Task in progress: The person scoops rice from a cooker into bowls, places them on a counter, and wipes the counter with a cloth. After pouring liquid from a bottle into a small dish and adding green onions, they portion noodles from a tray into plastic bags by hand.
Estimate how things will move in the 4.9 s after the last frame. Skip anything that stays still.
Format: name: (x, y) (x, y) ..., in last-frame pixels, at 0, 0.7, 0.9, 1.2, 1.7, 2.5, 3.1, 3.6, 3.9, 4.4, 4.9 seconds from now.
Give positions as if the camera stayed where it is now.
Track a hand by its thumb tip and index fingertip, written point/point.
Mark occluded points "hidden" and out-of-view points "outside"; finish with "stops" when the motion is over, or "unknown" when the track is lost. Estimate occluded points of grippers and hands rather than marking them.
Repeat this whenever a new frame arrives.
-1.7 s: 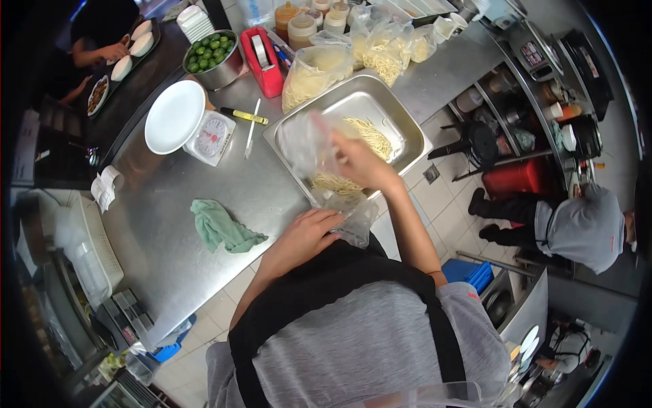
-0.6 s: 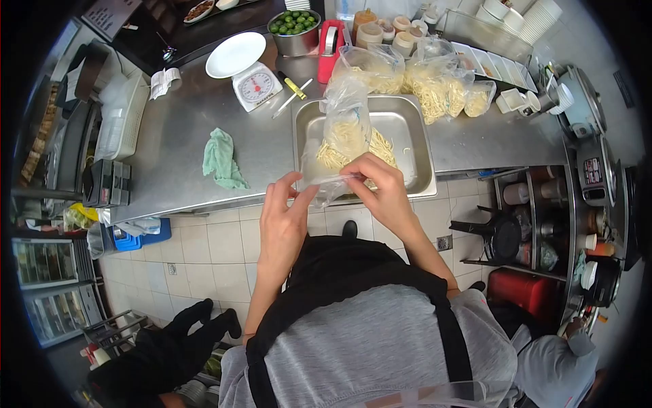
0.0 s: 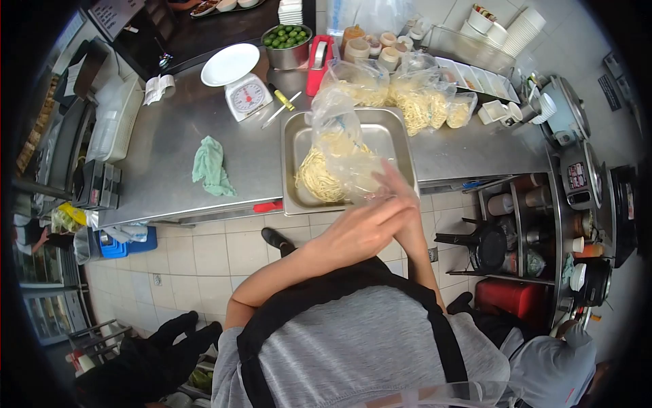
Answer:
pile of yellow noodles: (328, 173) (328, 173) (328, 173) (328, 173) (328, 173) (341, 166) (346, 154) (349, 156) (356, 156) (354, 147) (349, 161)
clear plastic bag: (334, 114) (334, 114) (334, 114) (334, 114) (298, 126) (298, 185) (300, 166) (306, 169) (308, 168) (307, 154) (313, 159)
left hand: (388, 230)/(413, 212) (412, 232)/(411, 225) (416, 242)/(414, 236) (414, 239)/(416, 235) (321, 148)/(329, 133) (318, 197)/(320, 135) (327, 165)/(329, 131) (334, 175)/(325, 135) (330, 167)/(315, 141) (336, 146)/(335, 126) (340, 163)/(341, 133)
right hand: (380, 193)/(383, 170) (446, 180)/(420, 158) (453, 174)/(425, 144) (464, 152)/(441, 124) (337, 159)/(370, 114) (355, 196)/(361, 140) (356, 170)/(362, 133) (353, 159)/(357, 134) (366, 154)/(377, 129) (369, 150)/(378, 125) (356, 169)/(366, 137)

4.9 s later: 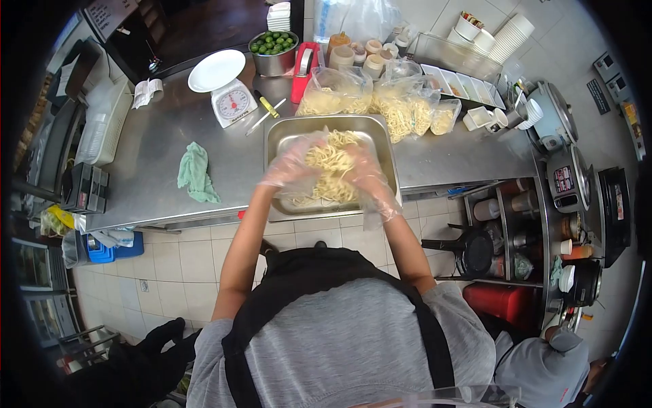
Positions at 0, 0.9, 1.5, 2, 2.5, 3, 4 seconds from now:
clear plastic bag: (293, 166) (284, 163) (289, 191) (293, 177) (293, 175) (298, 175) (306, 172)
left hand: (321, 170)/(323, 140) (307, 163)/(302, 158) (303, 190)/(313, 170) (319, 186)/(303, 148) (321, 187)/(313, 155) (321, 193)/(313, 150) (330, 182)/(321, 148)
right hand: (338, 176)/(348, 144) (341, 163)/(347, 144) (350, 171)/(343, 137) (331, 188)/(324, 148) (325, 188)/(326, 141) (351, 186)/(339, 144) (340, 187)/(316, 152)

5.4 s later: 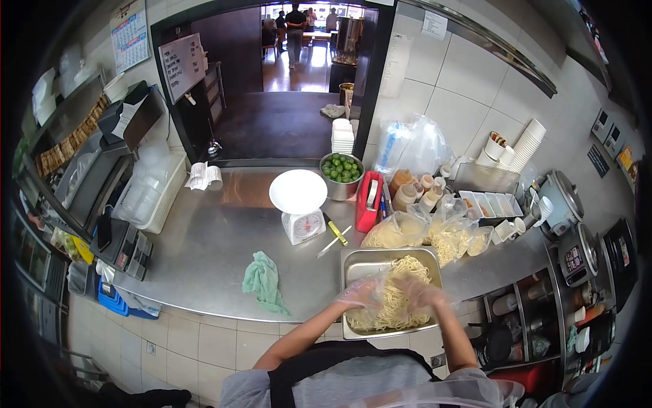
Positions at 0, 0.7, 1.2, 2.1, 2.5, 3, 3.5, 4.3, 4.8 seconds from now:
left hand: (380, 308)/(377, 284) (382, 302)/(371, 294) (391, 304)/(381, 288) (387, 307)/(383, 285) (392, 316)/(380, 287) (390, 307)/(384, 274) (385, 304)/(381, 272) (389, 303)/(381, 273) (379, 303)/(372, 282)
right hand: (404, 310)/(395, 278) (398, 296)/(390, 281) (401, 300)/(382, 275) (391, 302)/(382, 281) (420, 294)/(401, 274) (407, 308)/(397, 276) (393, 298)/(376, 273) (402, 300)/(392, 271) (407, 286)/(396, 274)

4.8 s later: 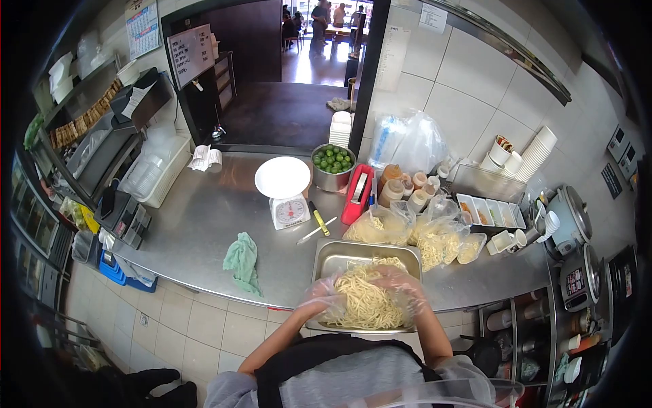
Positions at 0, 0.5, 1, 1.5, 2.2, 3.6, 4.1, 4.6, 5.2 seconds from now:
clear plastic bag: (323, 297) (324, 290) (333, 292) (326, 300) (319, 298) (329, 296) (318, 290) (329, 283) (325, 277)
left hand: (346, 297)/(344, 275) (343, 289)/(340, 279) (356, 291)/(357, 278) (345, 288)/(341, 279) (337, 289)/(334, 278) (344, 298)/(347, 268) (336, 284)/(333, 276) (347, 288)/(349, 265) (338, 280)/(343, 259)
right hand: (378, 284)/(370, 271) (365, 279)/(362, 270) (369, 289)/(368, 268) (368, 288)/(365, 282) (377, 288)/(384, 271) (366, 308)/(364, 275) (367, 282)/(366, 260) (357, 302)/(362, 275) (372, 298)/(371, 274)

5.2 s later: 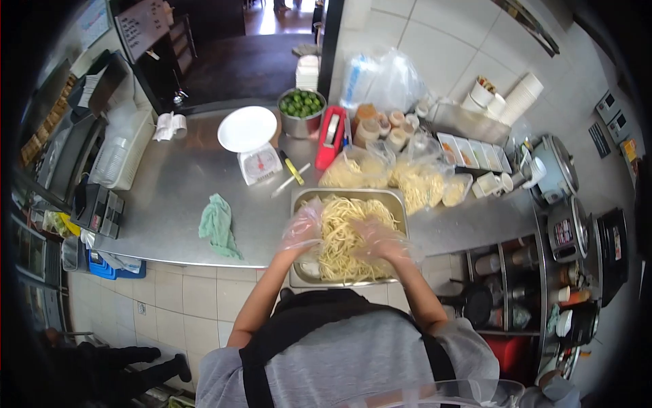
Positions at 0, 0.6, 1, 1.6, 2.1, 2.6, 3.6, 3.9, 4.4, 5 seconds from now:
clear plastic bag: (304, 230) (297, 234) (318, 236) (325, 239) (309, 234) (305, 230) (307, 228) (317, 238) (311, 228) (309, 236)
left hand: (318, 231)/(320, 208) (316, 234)/(312, 222) (332, 236)/(337, 216) (353, 242)/(347, 210) (334, 235)/(331, 215) (330, 231)/(332, 212) (332, 230)/(328, 210) (333, 234)/(334, 213) (335, 228)/(332, 200) (333, 239)/(330, 211)
right hand: (355, 248)/(351, 221) (359, 233)/(354, 211) (357, 261)/(358, 230) (356, 246)/(350, 214) (372, 245)/(374, 231) (364, 227)/(370, 212) (377, 232)/(376, 212) (348, 252)/(347, 227) (371, 214)/(374, 202) (356, 240)/(361, 214)

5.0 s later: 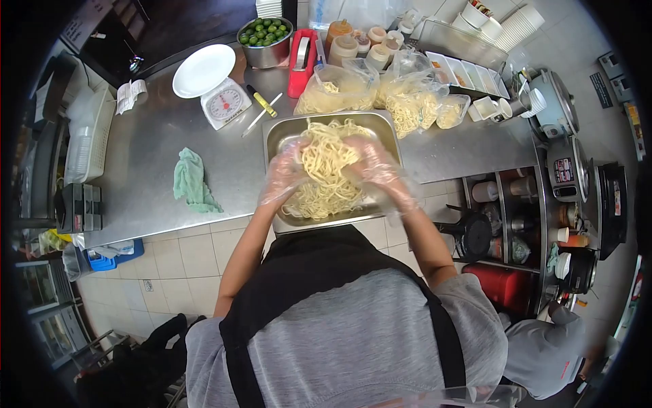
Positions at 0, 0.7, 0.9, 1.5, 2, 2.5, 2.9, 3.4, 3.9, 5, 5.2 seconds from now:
pile of yellow noodles: (328, 168) (335, 165) (341, 161) (347, 153) (332, 168) (331, 170) (330, 167) (338, 167) stops
clear plastic bag: (285, 173) (298, 175) (302, 174) (301, 183) (289, 169) (292, 189) (291, 180) (294, 186) (301, 178) (301, 179) (297, 174)
left hand: (314, 173)/(307, 141) (318, 181)/(313, 150) (326, 172)/(316, 140) (327, 184)/(311, 154) (316, 159)/(309, 141) (325, 179)/(318, 162) (317, 178)/(311, 156) (317, 187)/(313, 158) (316, 170)/(320, 144) (320, 168)/(322, 145) (322, 168)/(319, 142)
right hand: (341, 172)/(343, 140) (358, 181)/(355, 144) (330, 181)/(335, 142) (361, 145)/(368, 125) (336, 179)/(332, 138) (334, 148)/(338, 134) (356, 163)/(355, 141) (357, 154)/(352, 138) (358, 185)/(353, 145) (358, 184)/(355, 153) (360, 160)/(356, 138)

